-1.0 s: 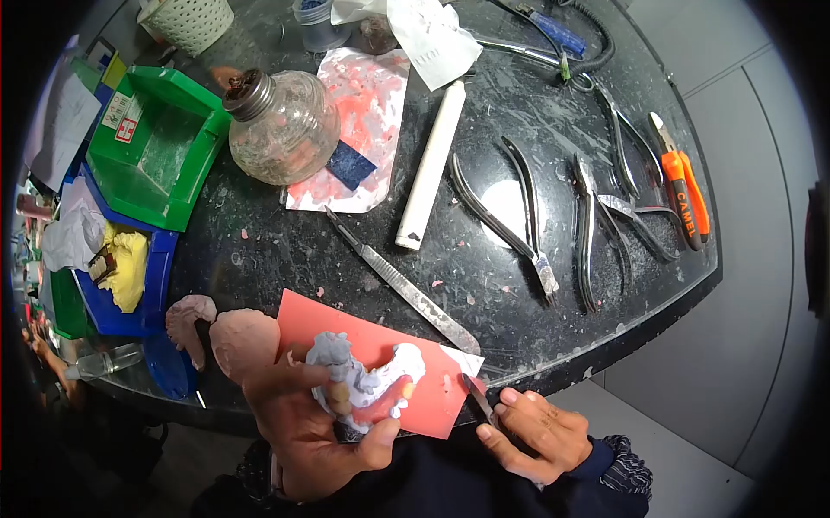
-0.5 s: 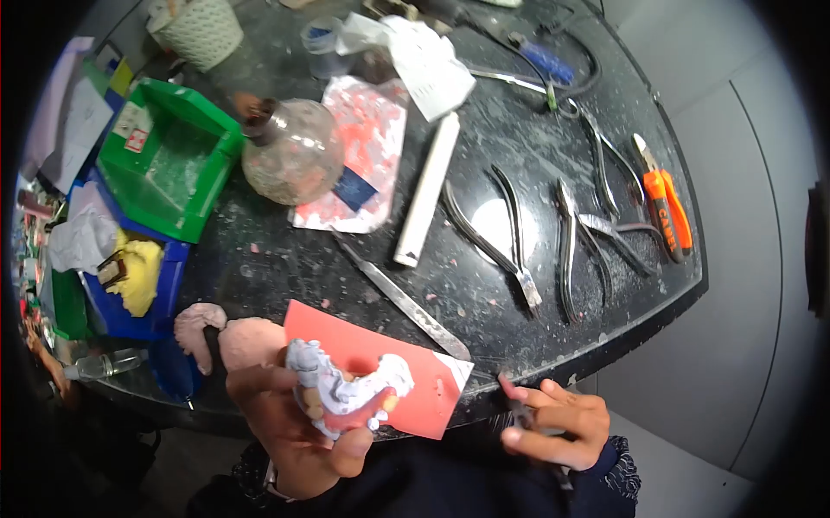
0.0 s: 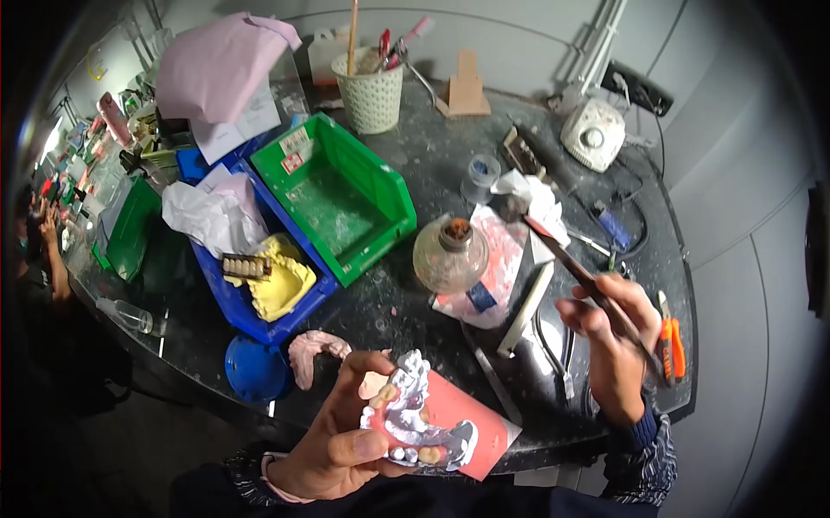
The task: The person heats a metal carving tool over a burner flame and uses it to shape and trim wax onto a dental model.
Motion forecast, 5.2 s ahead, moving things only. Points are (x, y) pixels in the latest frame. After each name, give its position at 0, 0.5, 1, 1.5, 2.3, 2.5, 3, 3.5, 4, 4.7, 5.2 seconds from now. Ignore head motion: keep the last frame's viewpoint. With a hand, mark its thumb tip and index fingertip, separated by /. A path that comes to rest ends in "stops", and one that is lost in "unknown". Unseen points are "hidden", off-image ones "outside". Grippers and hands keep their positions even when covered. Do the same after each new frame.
dental model with pink wax and teeth: (415, 421) (405, 356) (395, 356) (400, 355) (399, 358) (401, 358) (397, 352) (400, 355) (398, 355) (397, 357) (406, 363)
metal wax carving knife with brown handle: (594, 290) (550, 220) (540, 226) (540, 225) (540, 228) (539, 228) (543, 228) (543, 230) (543, 228) (543, 231) (519, 305)
left hand: (378, 446)/(387, 362) (392, 386)/(368, 323) (398, 400)/(358, 328) (398, 392)/(364, 318) (375, 392)/(352, 326) (376, 395)/(353, 328) (391, 385)/(367, 319) (378, 391)/(353, 323) (363, 384)/(354, 317) (353, 382)/(360, 315) (353, 375)/(391, 329)
right hand: (585, 318)/(596, 279) (561, 215)/(549, 211) (557, 215)/(545, 217) (555, 214)/(543, 217) (554, 217)/(543, 218) (556, 216)/(544, 217) (559, 214)/(546, 217) (560, 217)/(548, 219) (561, 216)/(546, 217) (563, 220)/(553, 222) (547, 290)/(543, 289)

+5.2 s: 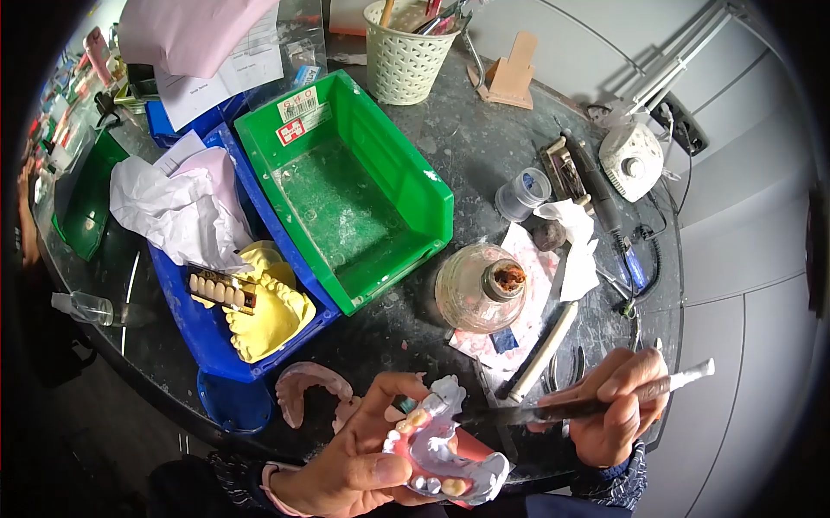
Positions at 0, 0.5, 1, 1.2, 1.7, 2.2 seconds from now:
metal wax carving knife with brown handle: (584, 407) (577, 422) (583, 415) (590, 413) (593, 421) (590, 421)
left hand: (385, 471)/(414, 390) (390, 463)/(420, 390) (413, 459)/(441, 388) (412, 460)/(442, 392) (415, 460)/(439, 389) (414, 470)/(439, 404)
right hand: (622, 405)/(608, 389) (601, 433)/(594, 399) (609, 420)/(610, 387) (628, 414)/(616, 387) (631, 429)/(626, 394) (615, 436)/(616, 397)

